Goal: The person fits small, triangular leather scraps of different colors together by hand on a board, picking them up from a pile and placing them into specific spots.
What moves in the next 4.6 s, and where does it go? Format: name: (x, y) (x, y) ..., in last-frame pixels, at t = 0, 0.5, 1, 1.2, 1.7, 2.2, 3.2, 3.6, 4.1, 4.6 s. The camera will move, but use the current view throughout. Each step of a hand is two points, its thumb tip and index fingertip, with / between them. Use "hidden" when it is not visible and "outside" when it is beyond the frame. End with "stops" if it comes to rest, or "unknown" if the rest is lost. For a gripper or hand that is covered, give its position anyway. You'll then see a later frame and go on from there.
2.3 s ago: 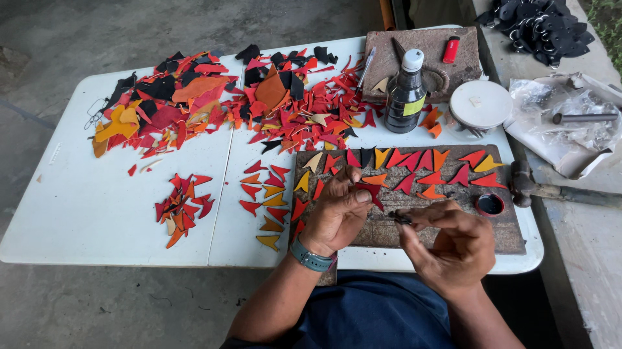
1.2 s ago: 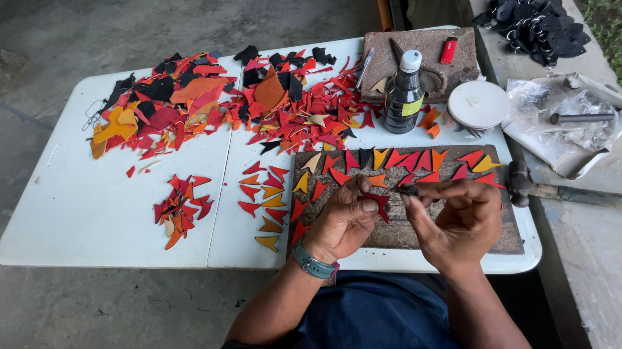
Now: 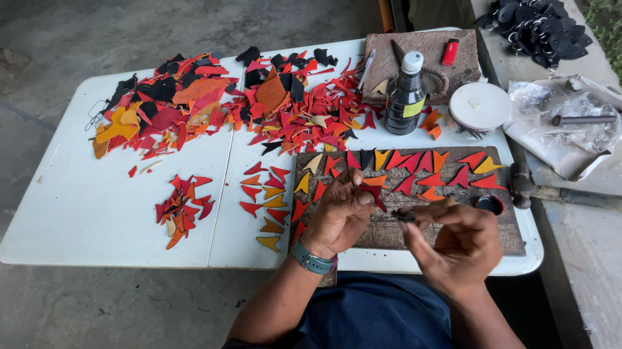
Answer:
small black dye dauber: (405, 216) (395, 206) (413, 195) (407, 192) (389, 188) (383, 191) (457, 181) (495, 175) (494, 192) (498, 197)
crimson V-shaped leather piece: (372, 194) (378, 203) (357, 203) (330, 208) (245, 213) (239, 212) (244, 220) stops
crimson V-shaped leather piece: hidden hidden hidden hidden hidden hidden hidden hidden (380, 173) (409, 202)
left hand: (366, 198)/(358, 182) (369, 205)/(359, 186) (350, 205)/(335, 188) (322, 210)/(308, 194) (241, 215)/(225, 205) (238, 215)/(214, 197) (340, 150)/(340, 145) (330, 135)/(330, 137) (378, 175)/(382, 162) (411, 206)/(409, 199)
right hand: (407, 225)/(446, 215) (401, 217)/(435, 200) (419, 200)/(450, 190) (411, 195)/(440, 186) (394, 193)/(419, 186) (387, 195)/(410, 186) (462, 187)/(478, 185) (500, 183)/(508, 176) (511, 195)/(513, 186) (507, 200)/(507, 189)

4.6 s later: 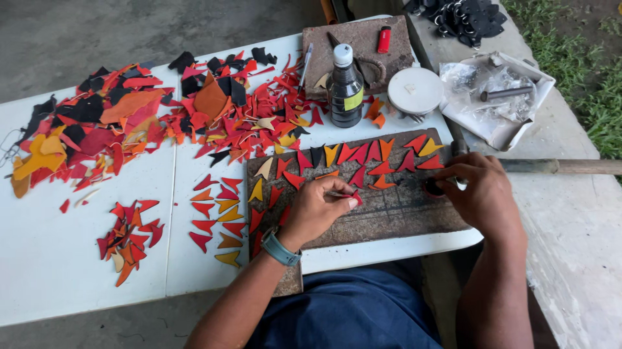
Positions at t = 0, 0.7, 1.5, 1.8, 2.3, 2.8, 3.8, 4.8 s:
small black dye dauber: (433, 182) (363, 184) (350, 184) (347, 192) (348, 212) (349, 190) (350, 199) (354, 190)
crimson V-shaped leather piece: (353, 199) (344, 198) (344, 205) (339, 206) (326, 192) (340, 213) (324, 189) (331, 204)
left hand: (355, 202)/(353, 195) (332, 197)/(329, 186) (332, 203)/(318, 188) (327, 202)/(313, 188) (315, 191)/(302, 181) (329, 210)/(315, 192) (313, 195)/(306, 181) (324, 206)/(313, 178)
right hand: (442, 184)/(440, 174) (368, 190)/(372, 181) (354, 192)/(382, 168) (353, 199)/(377, 173) (355, 220)/(376, 197) (354, 200)/(383, 176) (351, 209)/(381, 198) (359, 197)/(388, 177)

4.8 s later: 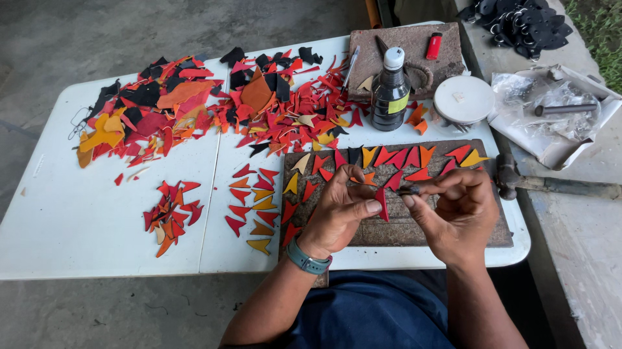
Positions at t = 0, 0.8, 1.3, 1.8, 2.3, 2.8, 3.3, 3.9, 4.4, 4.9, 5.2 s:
small black dye dauber: (407, 191) (404, 213) (394, 206) (396, 203) (396, 205) (403, 194) (401, 190) (393, 193) (389, 199) (389, 211) (389, 209)
crimson V-shaped leather piece: (381, 203) (377, 190) (375, 191) (373, 193) (370, 188) (379, 201) (377, 199) (374, 193) (376, 197) (367, 196) (368, 195)
left hand: (374, 203)/(364, 176) (369, 196)/(359, 172) (367, 197)/(359, 172) (366, 197)/(354, 176) (362, 190)/(350, 177) (370, 203)/(362, 185) (365, 200)/(361, 182) (365, 195)/(357, 182) (363, 197)/(358, 179) (362, 199)/(355, 172) (363, 200)/(354, 173)
right hand: (412, 198)/(445, 181) (408, 225)/(434, 207) (398, 217)/(424, 198) (400, 214)/(428, 197) (401, 214)/(428, 199) (407, 203)/(435, 187) (404, 200)/(438, 184) (394, 201)/(428, 187) (391, 209)/(425, 183) (393, 222)/(420, 193) (395, 220)/(420, 193)

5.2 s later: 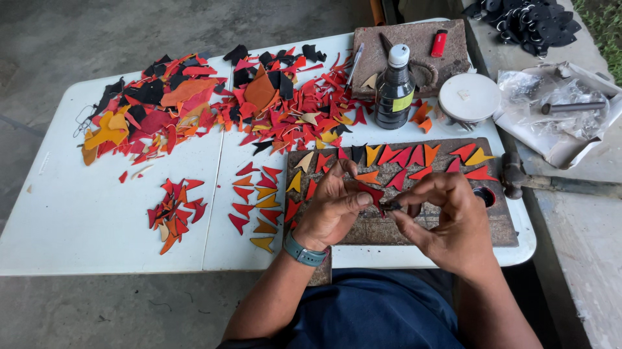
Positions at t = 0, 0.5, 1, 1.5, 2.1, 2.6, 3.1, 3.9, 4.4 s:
small black dye dauber: (391, 206) (391, 209) (387, 189) (406, 184) (402, 180) (406, 186) (418, 189) stops
crimson V-shaped leather piece: (370, 192) (359, 182) (358, 179) (316, 207) (231, 237) (237, 247) stops
left hand: (365, 197)/(356, 169) (350, 184)/(343, 178) (350, 185)/(339, 176) (312, 210)/(293, 194) (233, 238)/(206, 224) (280, 227)/(278, 221) (357, 199)/(356, 204) (280, 152)/(285, 140) (270, 137)/(272, 132)
right hand: (397, 216)/(423, 190) (394, 219)/(424, 203) (390, 198)/(422, 183) (407, 190)/(432, 186) (408, 190)/(426, 182) (407, 192)/(432, 183) (421, 190)/(440, 184) (418, 190)/(436, 180) (419, 190)/(425, 183)

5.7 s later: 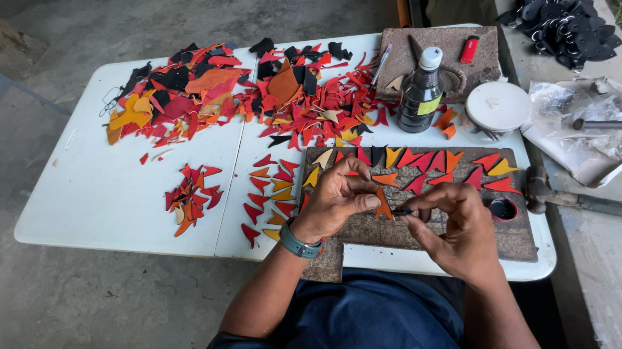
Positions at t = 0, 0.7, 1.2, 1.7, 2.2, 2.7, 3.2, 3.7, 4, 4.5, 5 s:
small black dye dauber: (401, 211) (398, 212) (409, 202) (412, 198) (405, 200) (405, 203) (406, 208) (400, 212) (403, 216) stops
left hand: (376, 200)/(368, 179) (370, 196)/(361, 172) (378, 210)/(372, 179) (376, 208)/(370, 180) (378, 206)/(372, 178) (374, 204)/(367, 180) (376, 208)/(369, 182) (371, 210)/(360, 182) (369, 208)/(354, 181) (366, 201)/(350, 175) (362, 197)/(346, 175)
right hand: (406, 219)/(432, 196) (406, 220)/(431, 199) (415, 212)/(445, 193) (416, 209)/(452, 190) (410, 212)/(440, 197) (410, 214)/(442, 200) (412, 217)/(446, 197) (405, 221)/(434, 193) (408, 223)/(437, 199) (407, 228)/(435, 203) (405, 228)/(430, 209)

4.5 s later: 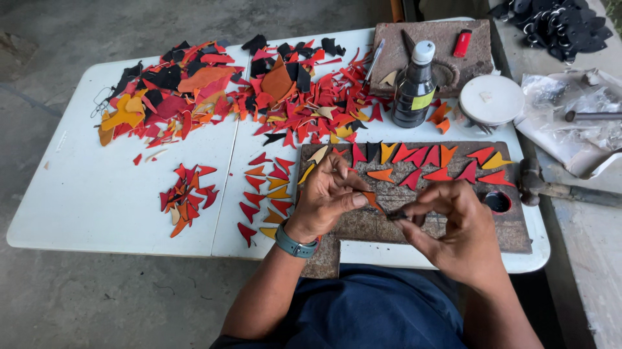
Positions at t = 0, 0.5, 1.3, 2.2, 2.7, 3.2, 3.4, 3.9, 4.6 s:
small black dye dauber: (397, 215) (394, 214) (393, 194) (394, 196) (390, 221) (391, 210) (387, 216) (398, 188) (384, 222)
orange V-shaped leather piece: (371, 200) (368, 195) (379, 208) (378, 209) (373, 193) (376, 198) (375, 196) (381, 210) (371, 193)
left hand: (361, 198)/(344, 173) (356, 194)/(340, 172) (372, 209)/(367, 187) (372, 210)/(366, 188) (364, 194)/(357, 182) (369, 199)/(361, 186) (367, 198)/(360, 184) (373, 213)/(366, 191) (364, 195)/(365, 177)
right hand: (402, 225)/(429, 199) (400, 225)/(425, 205) (399, 203)/(427, 187) (398, 206)/(428, 189) (391, 231)/(421, 221) (392, 216)/(424, 205) (389, 223)/(416, 212) (402, 197)/(434, 187) (388, 234)/(415, 219)

